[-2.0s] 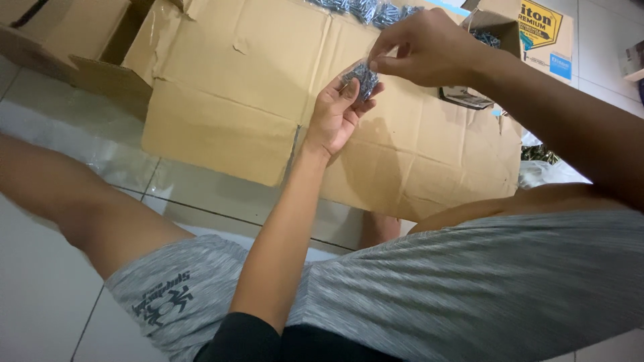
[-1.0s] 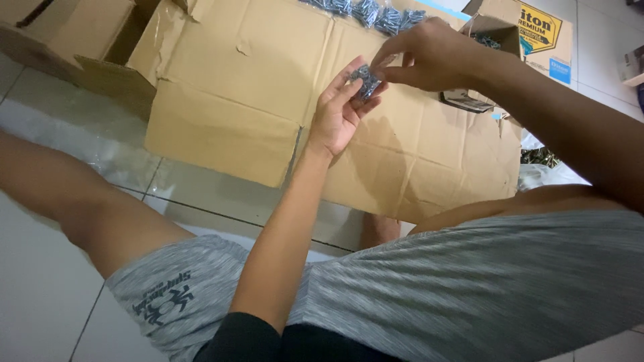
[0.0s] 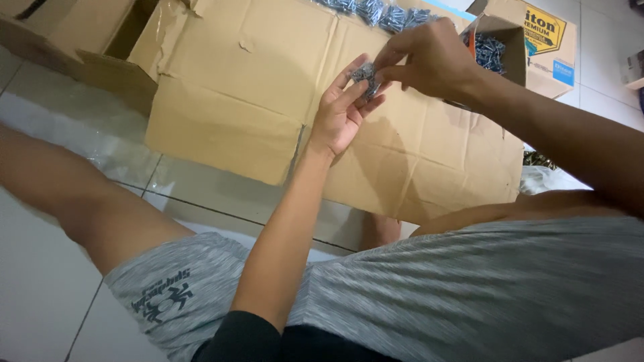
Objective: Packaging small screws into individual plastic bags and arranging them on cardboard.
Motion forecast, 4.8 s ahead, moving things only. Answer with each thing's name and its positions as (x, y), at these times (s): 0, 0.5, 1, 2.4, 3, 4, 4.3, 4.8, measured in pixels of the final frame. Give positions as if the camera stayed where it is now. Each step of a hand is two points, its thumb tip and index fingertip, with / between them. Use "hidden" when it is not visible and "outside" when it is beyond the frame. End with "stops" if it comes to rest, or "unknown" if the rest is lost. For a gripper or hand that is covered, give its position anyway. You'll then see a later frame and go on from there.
small clear plastic bag of screws: (366, 78) (365, 77) (365, 78) (355, 71) (360, 71) (369, 79) stops
left hand: (365, 83)/(365, 56) (362, 82)/(362, 56) (362, 82)/(363, 57) (350, 76)/(355, 60) (354, 78)/(356, 57) (365, 89)/(366, 59) stops
right hand: (377, 74)/(377, 70) (378, 63)/(379, 64) (378, 61)/(380, 68) (481, 72)/(476, 67) (487, 68)/(492, 75) (411, 61)/(403, 56) (405, 76)/(391, 68) (392, 74)/(388, 71)

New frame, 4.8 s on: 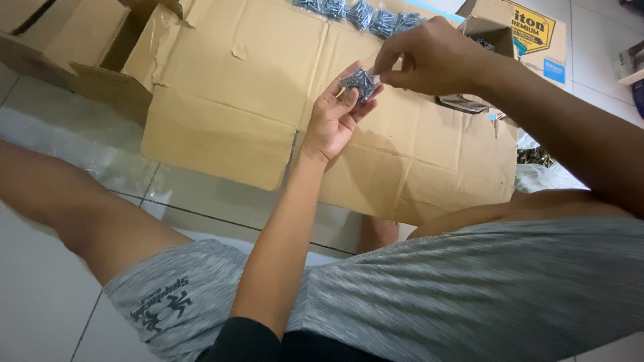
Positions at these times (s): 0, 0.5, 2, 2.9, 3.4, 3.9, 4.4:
small clear plastic bag of screws: (361, 84) (361, 86) (359, 83) (372, 91) stops
left hand: (356, 91)/(358, 64) (357, 91)/(359, 65) (354, 90)/(356, 65) (376, 101)/(377, 79) stops
right hand: (383, 78)/(379, 75) (381, 73)/(372, 75) (373, 68)/(373, 71) (379, 78)/(374, 79) (377, 70)/(373, 82) (381, 58)/(383, 73) (383, 73)/(382, 77)

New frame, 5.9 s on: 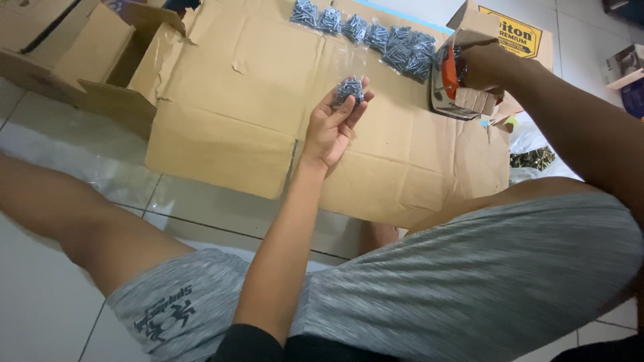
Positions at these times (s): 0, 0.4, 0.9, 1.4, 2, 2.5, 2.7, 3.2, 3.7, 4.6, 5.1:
small clear plastic bag of screws: (349, 88) (351, 90) (358, 97) (363, 101) stops
left hand: (353, 99)/(355, 80) (355, 100)/(356, 81) (364, 110)/(363, 84) (371, 116)/(369, 89) stops
right hand: (477, 83)/(474, 82) (485, 82)/(473, 75) (426, 44)/(424, 40) (402, 84)/(389, 81) (389, 96)/(380, 92) (380, 92)/(375, 91) (380, 91)/(374, 91) (370, 91)/(364, 91) (374, 93)/(366, 92) (370, 86)/(370, 91) (374, 80)/(368, 75)

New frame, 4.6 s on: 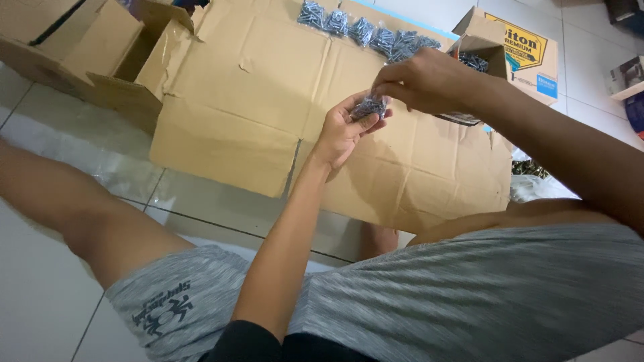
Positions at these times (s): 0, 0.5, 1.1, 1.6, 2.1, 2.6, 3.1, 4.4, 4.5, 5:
right hand: (379, 89)/(378, 95) (383, 84)/(377, 78) (465, 85)/(459, 77) (472, 76)/(467, 86) (483, 60)/(498, 63) (418, 23)/(404, 37) (405, 74)/(400, 78) (401, 94)/(388, 95) (395, 104)/(383, 98) (390, 85)/(387, 91)

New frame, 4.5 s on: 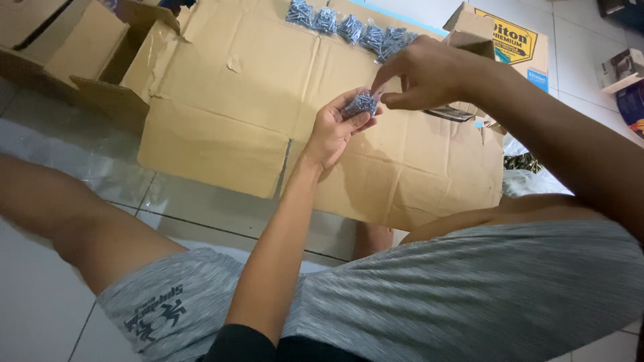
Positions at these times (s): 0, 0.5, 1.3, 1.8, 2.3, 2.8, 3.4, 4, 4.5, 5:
small clear plastic bag of screws: (362, 104) (362, 103) (365, 103) (365, 103) (364, 105) (363, 110) (363, 109) (364, 107) (364, 105) (348, 93)
left hand: (369, 114)/(368, 90) (369, 114)/(368, 90) (370, 112)/(369, 91) (371, 113)/(371, 91) (372, 118)/(371, 90) (376, 121)/(375, 96) (376, 119)/(375, 95) (376, 119)/(376, 96) (375, 118)/(373, 94) (359, 105)/(357, 85)
right hand: (385, 102)/(372, 96) (380, 83)/(377, 89) (381, 88)/(386, 89) (378, 91)/(378, 86) (383, 107)/(376, 108) (379, 106)/(375, 105) (374, 91)/(371, 99) (380, 80)/(378, 83) (392, 48)/(377, 40) (461, 87)/(458, 83)

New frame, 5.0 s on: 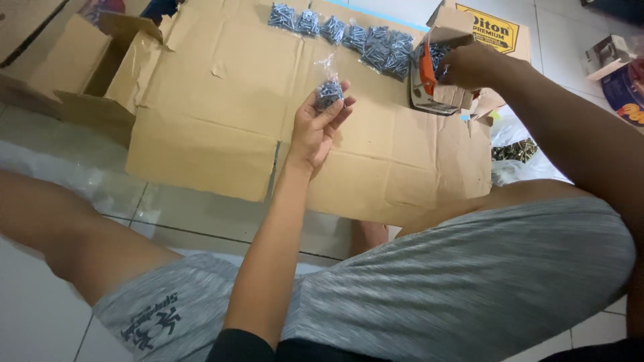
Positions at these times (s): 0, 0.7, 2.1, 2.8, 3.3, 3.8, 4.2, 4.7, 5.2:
small clear plastic bag of screws: (329, 92) (337, 94) (350, 106) (351, 106) (347, 104) (346, 106) (346, 101) (332, 94) (335, 101)
left hand: (341, 102)/(338, 83) (348, 107)/(343, 80) (350, 104)/(357, 91) (350, 106)/(357, 93) (351, 109)/(356, 92) (350, 105)/(356, 93) (358, 115)/(355, 87) (345, 107)/(337, 79) (350, 114)/(341, 84)
right hand: (442, 80)/(440, 76) (448, 83)/(451, 78) (357, 100)/(360, 101) (353, 105)/(356, 102) (351, 98)/(354, 96) (351, 88)/(347, 93) (361, 58)/(362, 82) (440, 78)/(442, 76) (460, 73)/(460, 72)

